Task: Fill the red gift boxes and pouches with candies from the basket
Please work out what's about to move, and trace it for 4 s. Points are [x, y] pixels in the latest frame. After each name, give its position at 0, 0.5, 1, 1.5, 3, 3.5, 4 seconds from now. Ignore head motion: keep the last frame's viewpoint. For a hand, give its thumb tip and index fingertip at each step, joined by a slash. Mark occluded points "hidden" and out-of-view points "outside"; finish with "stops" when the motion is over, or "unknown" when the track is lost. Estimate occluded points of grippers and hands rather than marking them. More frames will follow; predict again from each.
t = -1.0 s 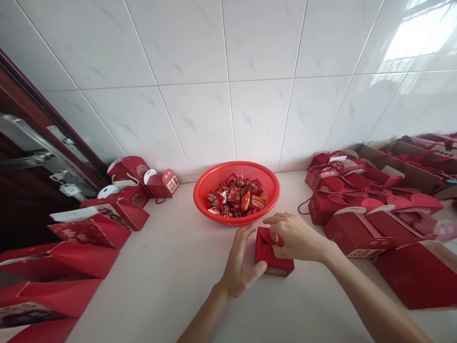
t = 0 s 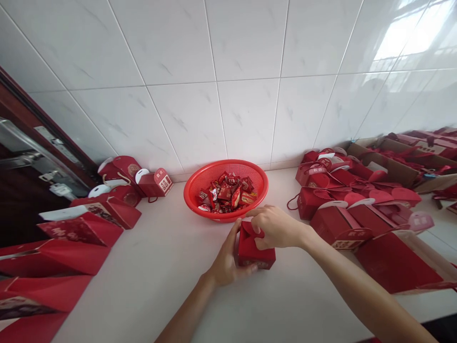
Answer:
small red gift box: [256, 248] [256, 245] [257, 246] [271, 227] [408, 185] hidden hidden
left hand: [257, 266]/[243, 217] [260, 265]/[243, 215] [257, 267]/[240, 213] [245, 257]/[236, 216] [245, 253]/[242, 222] [246, 255]/[244, 223] [246, 252]/[245, 228]
right hand: [258, 240]/[260, 238] [258, 237]/[261, 239] [258, 242]/[259, 236] [280, 217]/[280, 217] [391, 166]/[410, 171] unknown

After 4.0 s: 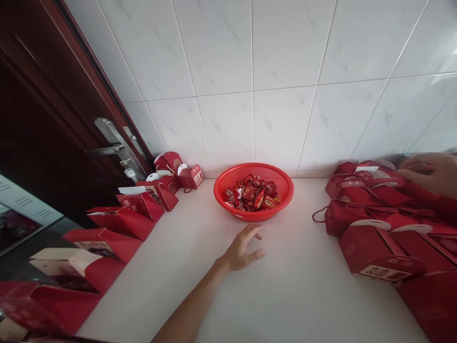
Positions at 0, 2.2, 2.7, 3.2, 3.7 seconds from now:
red floral gift pouch: [50, 310] outside [210, 330] [221, 316] [261, 243]
left hand: [265, 251]/[266, 228] [101, 274]/[109, 250] [214, 242]/[215, 236] [221, 231]/[222, 225] [243, 234]/[246, 220]
right hand: [377, 163]/[388, 173] [224, 305]/[232, 311] outside/[213, 289] [236, 300]/[226, 274] [264, 234]/[254, 245]

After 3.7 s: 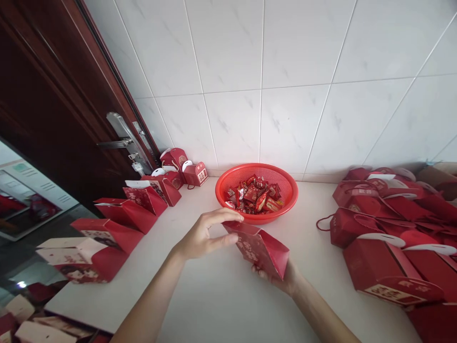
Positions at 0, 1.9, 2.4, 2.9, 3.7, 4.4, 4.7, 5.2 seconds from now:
red candy with gold print: hidden hidden hidden [256, 165] [283, 217] [289, 222] [294, 222] [290, 224]
left hand: [239, 238]/[244, 223] [243, 181]/[246, 183] [255, 181]/[254, 177] [257, 169]/[260, 165] [285, 216]/[290, 211] [279, 205]/[281, 207] [243, 189]/[241, 185] [237, 177]/[240, 168]

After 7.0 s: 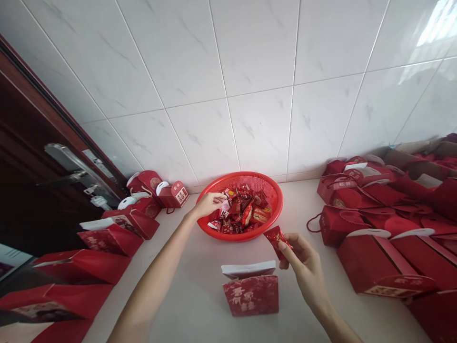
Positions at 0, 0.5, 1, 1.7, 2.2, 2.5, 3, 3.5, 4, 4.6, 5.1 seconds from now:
red candy with gold print: [278, 243] [277, 242] [283, 243] [264, 199] [266, 191] [265, 194] [262, 192] [258, 196] [261, 195] [262, 195] [268, 189]
red candy with white label and black characters: [223, 203] [222, 205] [226, 204] [246, 200] [246, 196] [245, 199] [249, 204] [251, 207] [255, 204] [255, 206] [261, 195]
left hand: [224, 205]/[228, 200] [226, 211]/[224, 211] [235, 203]/[231, 209] [254, 200]/[253, 198] [244, 200]/[243, 196] [244, 203]/[245, 198] [244, 202]/[245, 205] [241, 200]/[241, 192] [225, 221]/[225, 222] [232, 213]/[235, 208] [227, 201]/[230, 202]
right hand: [280, 240]/[278, 244] [280, 239]/[279, 245] [287, 234]/[286, 243] [251, 204]/[260, 195] [254, 197]/[259, 189] [256, 200]/[260, 190] [260, 188]/[260, 189] [249, 207]/[249, 196] [252, 202]/[252, 195] [252, 202]/[253, 198] [258, 194]/[260, 190]

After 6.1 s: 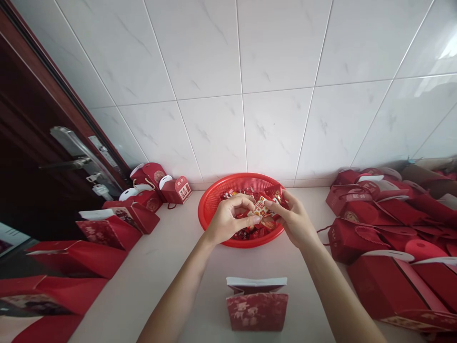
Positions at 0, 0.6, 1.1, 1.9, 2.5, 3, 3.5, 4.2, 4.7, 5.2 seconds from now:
red candy with gold print: [278, 196] [278, 194] [277, 196] [274, 197] [271, 198] [269, 199] [269, 199] [266, 203] stops
red candy with colorful cream pattern: [260, 207] [261, 206] [259, 212] [248, 207] [249, 210] [246, 207] [247, 206] hidden hidden hidden
left hand: [262, 221]/[253, 214] [262, 218]/[259, 197] [263, 219]/[260, 199] [250, 201]/[243, 200] [251, 203]/[244, 196] [249, 201]/[241, 193] [249, 202]/[246, 192] [228, 226]/[229, 227] [228, 223]/[226, 220] [227, 229]/[231, 224]
right hand: [264, 201]/[267, 195] [270, 196]/[271, 192] [265, 200]/[269, 195] [262, 203]/[263, 193] [260, 209]/[259, 202] [261, 218]/[256, 200] [261, 213]/[257, 201] [256, 211]/[258, 206] stops

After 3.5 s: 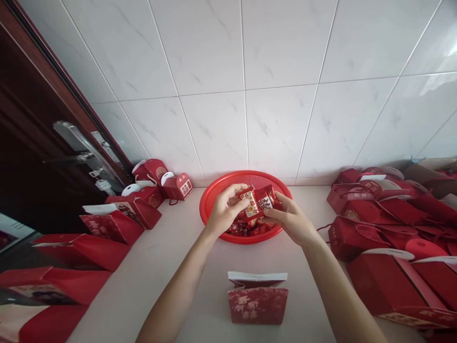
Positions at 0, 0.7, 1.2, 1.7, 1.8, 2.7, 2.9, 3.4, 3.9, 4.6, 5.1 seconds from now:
small red and white candy: hidden hidden hidden hidden hidden [241, 198] [244, 197] [229, 197] [228, 199] hidden hidden
left hand: [251, 198]/[248, 189] [229, 223]/[230, 223] [229, 220]/[227, 217] [227, 226]/[232, 220] [227, 225]/[230, 222] [236, 200]/[239, 195] [241, 203]/[243, 193] [225, 197]/[230, 188] [233, 237]/[237, 225] [239, 202]/[239, 196] [238, 211]/[243, 212]

